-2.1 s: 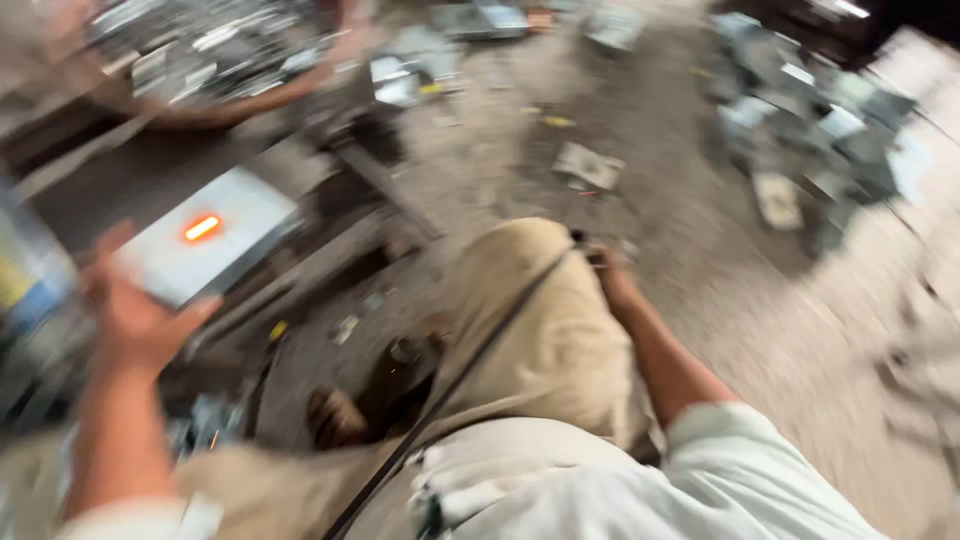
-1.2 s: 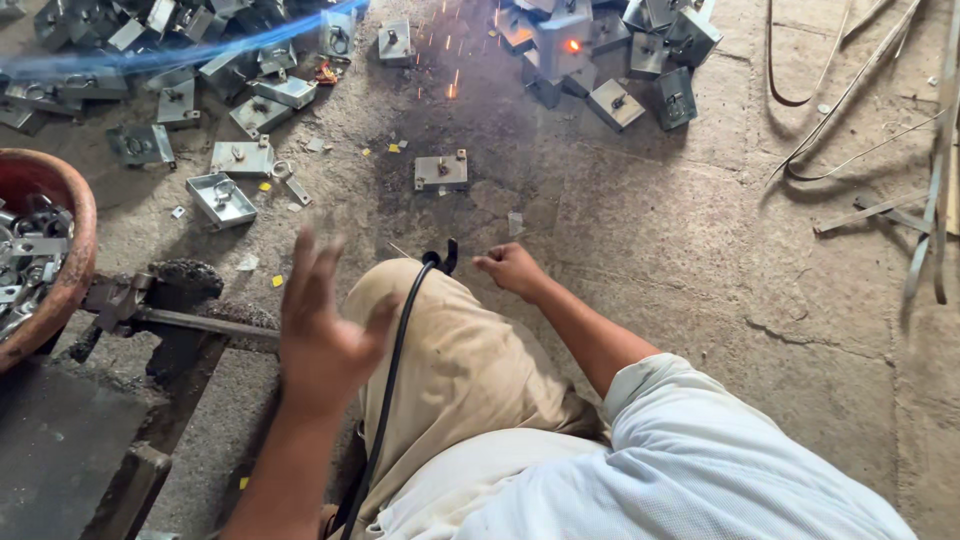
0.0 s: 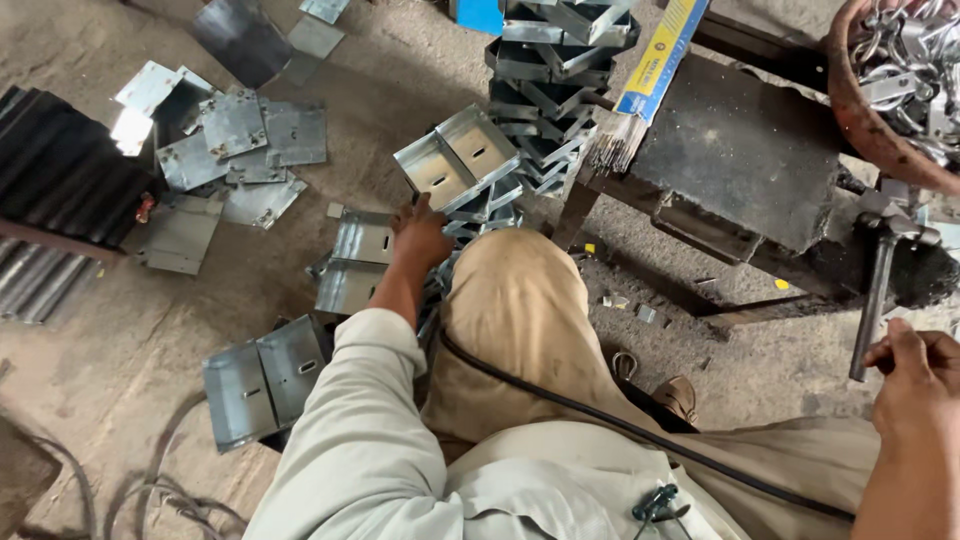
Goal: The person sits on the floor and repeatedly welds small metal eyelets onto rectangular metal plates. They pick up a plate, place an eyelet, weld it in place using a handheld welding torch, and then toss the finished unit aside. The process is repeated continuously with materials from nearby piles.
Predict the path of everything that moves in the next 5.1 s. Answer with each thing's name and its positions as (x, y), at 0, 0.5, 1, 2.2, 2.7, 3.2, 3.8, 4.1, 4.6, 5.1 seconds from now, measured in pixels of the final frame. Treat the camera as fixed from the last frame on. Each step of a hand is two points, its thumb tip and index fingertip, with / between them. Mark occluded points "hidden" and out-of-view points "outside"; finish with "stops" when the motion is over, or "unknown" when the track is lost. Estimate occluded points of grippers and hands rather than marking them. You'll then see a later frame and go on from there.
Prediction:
slotted rectangular metal tray: (434, 171) (462, 168) (728, 233) (699, 269) (699, 269) (709, 258) (709, 264) (719, 265) (705, 259) (699, 262)
metal ring eyelet with tab: hidden hidden hidden (860, 160) (745, 236) (717, 224) (723, 232) (729, 223) (705, 237) (701, 241)
ball-peen hammer: (874, 288) (874, 288) (874, 288) (874, 288) (874, 288) (872, 294) outside (734, 315) (942, 312) (836, 303)
left hand: (449, 241)/(446, 222) (442, 169)/(447, 150) (674, 268)/(706, 256) (877, 171)/(858, 161) (777, 206)/(771, 210) (737, 196)/(731, 191) (747, 210)/(740, 208) (742, 202)/(741, 198) (699, 210)/(699, 194) (702, 211)/(697, 207)
right hand: (901, 332)/(897, 351) (907, 317)/(902, 335) (834, 289)/(825, 305) (769, 292)/(791, 278) (762, 297)/(822, 269) (848, 346)/(878, 326) outside (738, 374)/(758, 350) (894, 377)/(878, 373) (817, 358)/(833, 348)

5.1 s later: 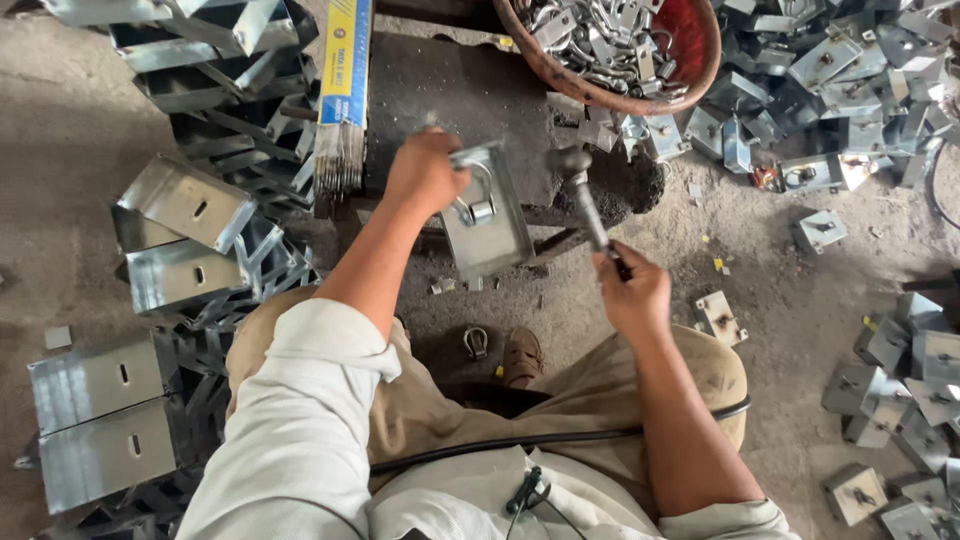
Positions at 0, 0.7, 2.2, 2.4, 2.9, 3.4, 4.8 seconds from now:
slotted rectangular metal tray: (483, 213) (475, 171) (466, 153) (467, 154) (458, 161) (459, 157) (462, 152)
ball-peen hammer: (590, 213) (615, 214) (626, 230) stops
welding electrode holder with black cable: (750, 378) (750, 378) (811, 334) (808, 250) (597, 216) (569, 221) (568, 218)
left hand: (461, 167)/(456, 163) (484, 204)/(477, 181) (464, 137)/(456, 128) (462, 135)/(455, 129) (455, 143)/(445, 137) (457, 140)/(449, 136) (448, 140)/(441, 129)
right hand: (597, 261)/(606, 245) (613, 262)/(625, 241) (822, 316)/(833, 302) (837, 249)/(814, 234) (553, 232)/(583, 210) (529, 242)/(555, 221) (527, 241)/(554, 217)

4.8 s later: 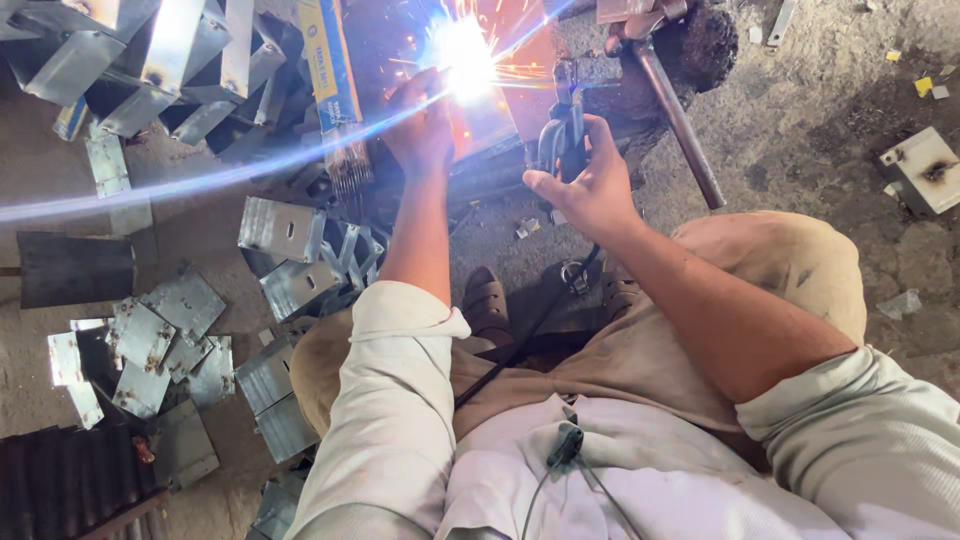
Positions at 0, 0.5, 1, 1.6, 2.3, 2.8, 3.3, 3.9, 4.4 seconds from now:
slotted rectangular metal tray: (468, 87) (459, 90) (463, 92) (430, 102) (412, 155) (432, 115) (472, 119) (492, 117) (490, 111)
metal ring eyelet with tab: hidden hidden hidden hidden (408, 124) (422, 84) hidden hidden hidden
welding electrode holder with black cable: (564, 132) (559, 135) (597, 108) (609, 86) (643, 103) (654, 110) (654, 117) (597, 134) (595, 131)
left hand: (443, 85)/(433, 75) (443, 82)/(439, 73) (444, 80)/(435, 78) (507, 145)/(406, 132) (378, 220)/(471, 194) (403, 188)/(483, 148) (452, 182)/(412, 113) (451, 189)/(417, 102) (450, 184)/(418, 95)
right hand: (530, 175)/(561, 131) (524, 185)/(561, 127) (547, 147)/(599, 103) (561, 114)/(609, 81) (604, 111)/(637, 84) (622, 114)/(658, 85) (632, 118)/(663, 96) (565, 160)/(602, 111) (568, 160)/(597, 114)

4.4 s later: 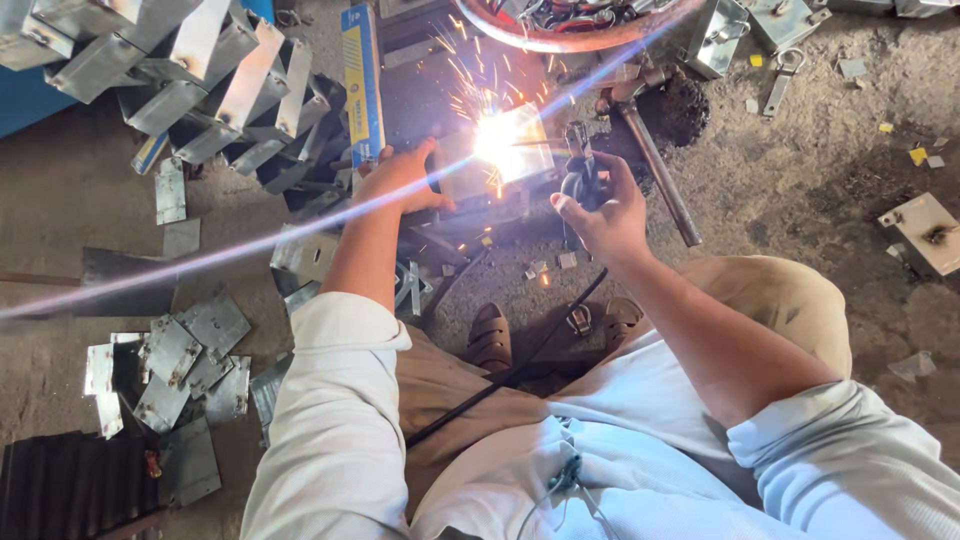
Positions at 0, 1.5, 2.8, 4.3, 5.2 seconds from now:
welding electrode holder with black cable: (583, 174) (582, 161) (431, 246) (447, 242) (867, 161)
left hand: (451, 215)/(429, 136) (481, 213)/(454, 163) (555, 304)/(557, 259) (551, 298)/(560, 267) (493, 235)/(482, 201)
right hand: (558, 197)/(586, 159) (580, 173)/(593, 142) (500, 251)/(489, 208) (506, 241)/(495, 196) outside/(921, 97)

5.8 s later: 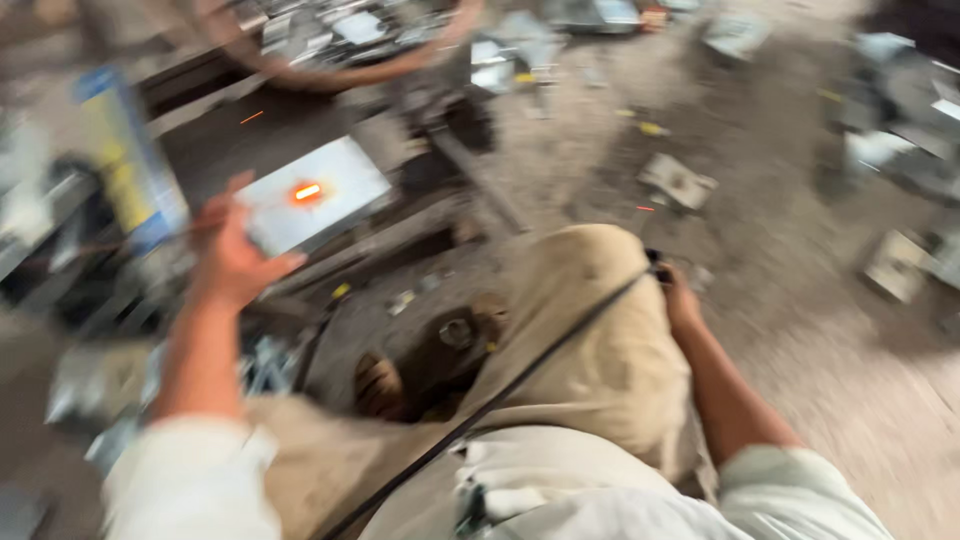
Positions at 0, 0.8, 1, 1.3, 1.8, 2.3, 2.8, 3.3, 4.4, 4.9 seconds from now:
slotted rectangular metal tray: (310, 197) outside outside outside hidden hidden hidden hidden hidden hidden
slotted rectangular metal tray: (77, 397) (77, 397) (77, 397) (77, 397) (77, 397) (90, 386) (109, 378) (305, 264) (332, 265) (332, 265)
metal ring eyelet with tab: hidden hidden hidden hidden hidden hidden hidden hidden (378, 85) (407, 193)
welding electrode holder with black cable: (658, 267) (685, 280) stops
left hand: (300, 260)/(251, 177) (740, 254)/(756, 165) (533, 279)/(526, 234) (303, 364)/(291, 324) (177, 481)/(160, 483) (201, 402)/(176, 400) (52, 387)/(38, 367) (310, 319)/(319, 296) (377, 80)/(348, 111) (382, 184)/(354, 151)
right hand: (670, 269)/(656, 268) (697, 281)/(682, 304) (726, 279)/(710, 296) (735, 223)/(712, 246) (565, 161)/(565, 180) (564, 183)/(568, 198) (560, 160)/(564, 179) (406, 208)/(408, 218) (402, 271)/(395, 247) (431, 209)/(427, 199)

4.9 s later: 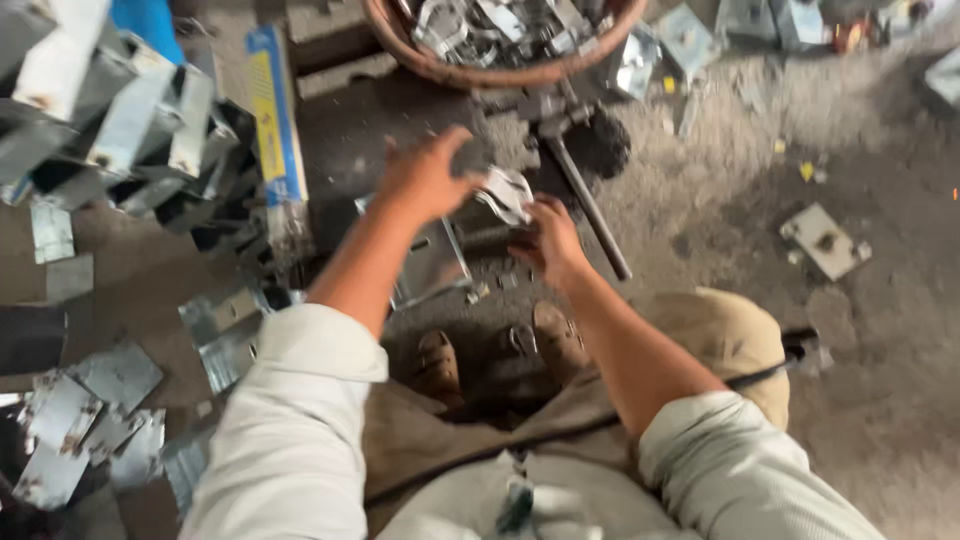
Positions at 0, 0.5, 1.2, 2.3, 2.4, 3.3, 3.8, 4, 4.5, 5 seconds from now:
metal ring eyelet with tab: (506, 195) (535, 273) (490, 367) hidden hidden (492, 350) (385, 227) (394, 224) (407, 227) (418, 213)
ball-peen hammer: (581, 192) (581, 192) (581, 192) (581, 192) (581, 192) (581, 192) (568, 183) (570, 177) (586, 166) (586, 159)
left hand: (480, 183)/(462, 143) (437, 276)/(442, 260) (468, 351)/(495, 345) (463, 358)/(466, 343) (458, 356)/(464, 342) (485, 339)/(496, 332) (381, 196)/(382, 202) (388, 192)/(387, 196) (401, 195)/(393, 197) (406, 184)/(404, 188)
right hand: (527, 216)/(527, 202) (542, 292)/(599, 223) (537, 505)/(554, 409) outside outside (582, 283)/(566, 262) (598, 223)/(611, 220) (591, 221)/(613, 180) (604, 219)/(630, 169) (597, 273)/(592, 255)

